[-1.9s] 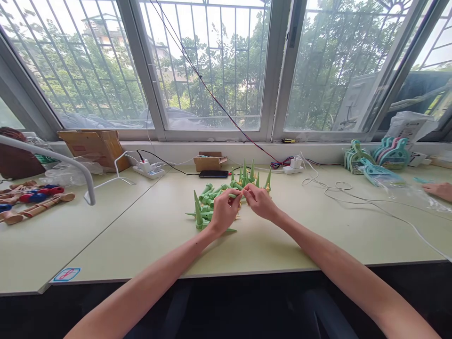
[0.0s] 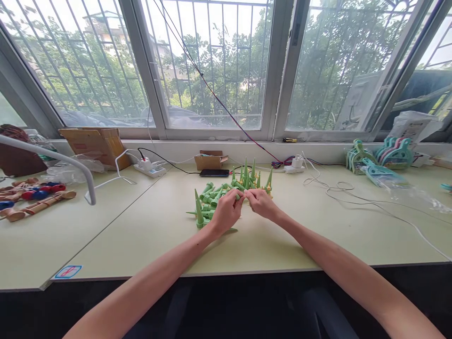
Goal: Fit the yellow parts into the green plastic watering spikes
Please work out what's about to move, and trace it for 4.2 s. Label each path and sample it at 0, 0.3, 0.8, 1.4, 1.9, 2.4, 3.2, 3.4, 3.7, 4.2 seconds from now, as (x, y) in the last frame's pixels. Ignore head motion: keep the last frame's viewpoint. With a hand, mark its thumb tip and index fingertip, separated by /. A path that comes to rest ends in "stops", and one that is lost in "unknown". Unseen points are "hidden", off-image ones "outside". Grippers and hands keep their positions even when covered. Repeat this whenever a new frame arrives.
green plastic watering spike: (238, 198) (239, 198) (240, 198) (237, 194) (240, 194) (254, 190) (255, 190) (255, 190) (256, 191) (259, 193)
left hand: (243, 197)/(244, 200) (244, 198)/(246, 202) (244, 199)/(246, 202) (242, 199)/(241, 193) (241, 206)/(245, 193) (246, 201)/(244, 191) (244, 204)/(246, 203) (244, 207)/(246, 205) stops
right hand: (245, 191)/(253, 202) (244, 192)/(253, 202) (245, 192)/(254, 202) (239, 197)/(241, 197) (240, 200)/(242, 201) (256, 183)/(261, 190) (258, 181)/(261, 187) (257, 182)/(263, 189) (258, 182)/(262, 189) (256, 185)/(263, 192)

